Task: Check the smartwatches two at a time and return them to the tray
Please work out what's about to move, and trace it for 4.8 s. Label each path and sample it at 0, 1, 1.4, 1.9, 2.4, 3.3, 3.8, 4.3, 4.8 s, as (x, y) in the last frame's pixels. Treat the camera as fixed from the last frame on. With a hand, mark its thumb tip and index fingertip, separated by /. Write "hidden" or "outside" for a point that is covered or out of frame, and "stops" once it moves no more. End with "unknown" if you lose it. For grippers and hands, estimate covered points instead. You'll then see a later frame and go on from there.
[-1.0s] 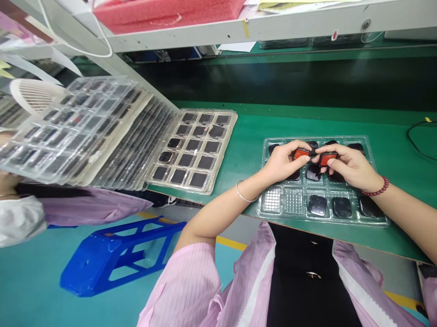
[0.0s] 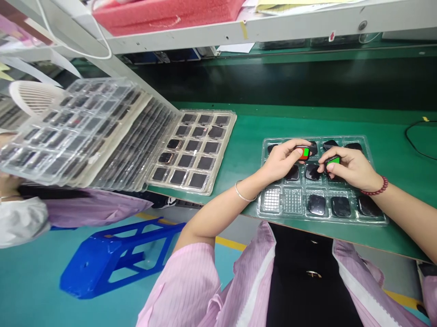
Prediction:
black square smartwatch: (303, 153) (300, 152) (303, 150) (303, 151) (301, 150) (300, 150) (300, 150) (300, 149) (299, 139)
black square smartwatch: (333, 163) (330, 159) (332, 159) (331, 155) (331, 156) (328, 156) (328, 156) (328, 153) (332, 145)
left hand: (306, 148)/(311, 145) (307, 155)/(310, 147) (308, 154)/(312, 146) (305, 157)/(312, 141) (306, 157)/(310, 142) (307, 159)/(310, 140) (308, 157)/(310, 142) (305, 158)/(309, 139) (304, 147)/(307, 132)
right hand: (320, 166)/(320, 165) (320, 165)/(318, 156) (320, 167)/(320, 159) (321, 165)/(320, 152) (322, 165)/(320, 151) (324, 164)/(319, 149) (324, 163)/(318, 150) (320, 165)/(317, 146) (329, 150)/(328, 132)

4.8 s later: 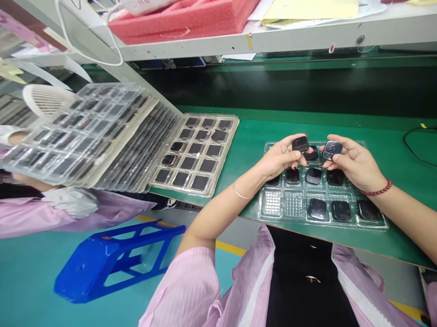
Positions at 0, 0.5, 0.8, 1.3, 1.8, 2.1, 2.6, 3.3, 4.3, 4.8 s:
black square smartwatch: (300, 144) (297, 139) (300, 142) (306, 153) (305, 154) (305, 155) (305, 156) (306, 158) (306, 159) (305, 161)
black square smartwatch: (332, 150) (339, 141) (341, 142) (331, 155) (330, 156) (330, 159) (328, 161) stops
left hand: (305, 151)/(308, 137) (289, 128)/(311, 146) (297, 135)/(311, 148) (306, 167)/(311, 145) (306, 164)/(312, 147) (306, 165)/(313, 149) (307, 167)/(314, 150) (305, 168)/(314, 152) (311, 166)/(314, 153) (313, 163)/(314, 158)
right hand: (329, 155)/(328, 137) (345, 138)/(325, 145) (349, 137)/(326, 148) (322, 166)/(323, 148) (322, 167)/(322, 148) (321, 169)/(321, 153) (320, 171)/(320, 156) (321, 170)/(319, 158) (320, 171)/(318, 158) (322, 167)/(317, 160)

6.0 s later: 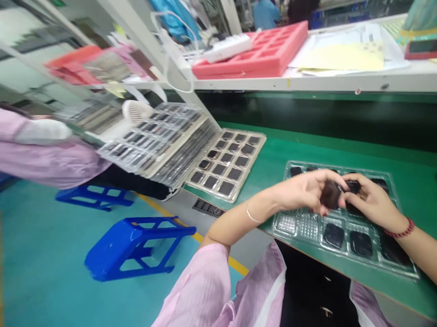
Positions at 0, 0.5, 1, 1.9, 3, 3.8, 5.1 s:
black square smartwatch: (330, 194) (356, 313) (324, 176) (316, 169) (319, 173) stops
black square smartwatch: (352, 187) (346, 184) hidden (342, 172) (341, 178) stops
left hand: (322, 213)/(343, 188) outside (324, 186)/(330, 170) (321, 174)/(323, 164) (318, 177)/(326, 167) (319, 176)/(326, 165) (324, 178)/(327, 167)
right hand: (341, 193)/(338, 180) (351, 180)/(338, 170) unknown

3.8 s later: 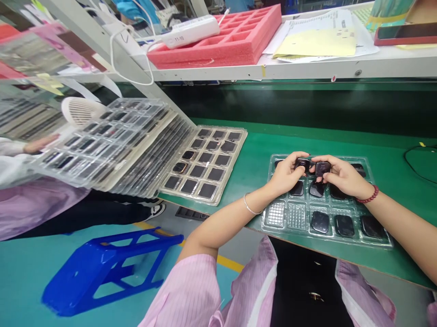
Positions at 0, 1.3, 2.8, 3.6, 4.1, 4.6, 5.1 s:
left hand: (303, 168)/(309, 157) (308, 170)/(310, 158) (306, 163)/(312, 146) (314, 170)/(313, 150) (315, 171)/(314, 153) (315, 172)/(313, 154) (307, 170)/(311, 156)
right hand: (321, 177)/(312, 162) (317, 175)/(312, 166) (323, 165)/(318, 153) unknown

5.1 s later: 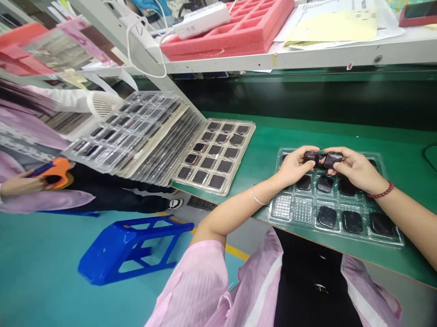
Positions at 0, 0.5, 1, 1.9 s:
black square smartwatch: (311, 159) (313, 164) (284, 202) hidden
black square smartwatch: (333, 161) (331, 165) (321, 188) (301, 205)
left hand: (315, 164)/(319, 150) (316, 163)/(321, 160) (284, 201)/(291, 202) (293, 195)/(290, 191)
right hand: (329, 165)/(323, 151) (329, 167)/(322, 158) (319, 191)/(317, 181) (312, 212)/(310, 200)

